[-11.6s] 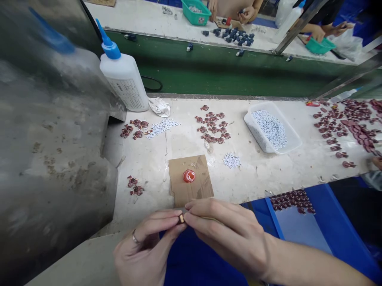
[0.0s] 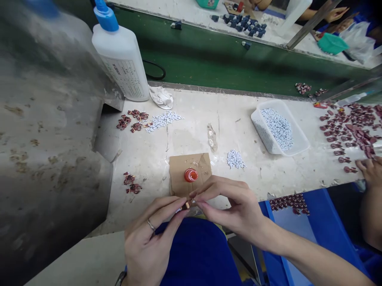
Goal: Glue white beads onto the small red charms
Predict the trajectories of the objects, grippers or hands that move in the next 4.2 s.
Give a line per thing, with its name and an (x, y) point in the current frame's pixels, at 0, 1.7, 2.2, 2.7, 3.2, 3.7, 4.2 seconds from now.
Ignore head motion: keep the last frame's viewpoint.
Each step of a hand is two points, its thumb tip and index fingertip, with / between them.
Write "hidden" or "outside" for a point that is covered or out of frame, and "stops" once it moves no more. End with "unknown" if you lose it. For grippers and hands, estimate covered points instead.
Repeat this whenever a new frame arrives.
small red charm: (184, 207) (218, 114) stops
small red charm: hidden hidden hidden hidden (170, 202) (181, 203) (183, 204)
tiny white bead: hidden hidden (227, 170) (226, 173) (196, 174) (195, 190) (189, 204)
right hand: (200, 205)/(196, 208) (235, 154)/(232, 153) (235, 175)/(227, 173) (227, 172)/(226, 175) (200, 177)/(195, 178) (200, 192)/(195, 194) (196, 209)/(187, 207)

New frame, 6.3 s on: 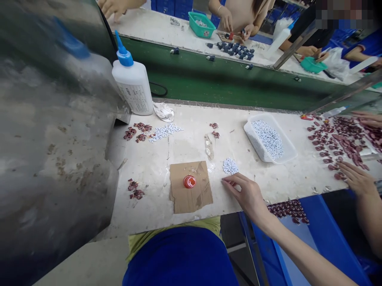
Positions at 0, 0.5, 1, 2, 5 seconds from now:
small red charm: hidden hidden (150, 240) (178, 222) (222, 128)
tiny white bead: (222, 180) (202, 183) (195, 181) (190, 212) hidden
right hand: (225, 181)/(222, 183) (207, 184)/(202, 186) (199, 183)/(193, 185) (195, 217)/(190, 214) (230, 185)/(223, 184)

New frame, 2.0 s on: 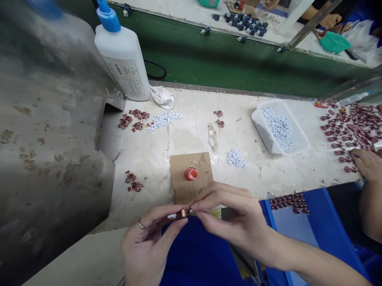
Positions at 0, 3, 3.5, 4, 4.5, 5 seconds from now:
small red charm: (179, 214) (228, 116) stops
small red charm: hidden hidden (152, 230) (165, 207) (171, 204) (172, 200)
tiny white bead: hidden (226, 175) (227, 175) (226, 177) (222, 178) (218, 178)
right hand: (198, 215)/(192, 213) (234, 177)/(226, 176) (230, 174)/(228, 176) (231, 178)/(226, 177) (231, 182)/(224, 181) (220, 179)/(218, 182)

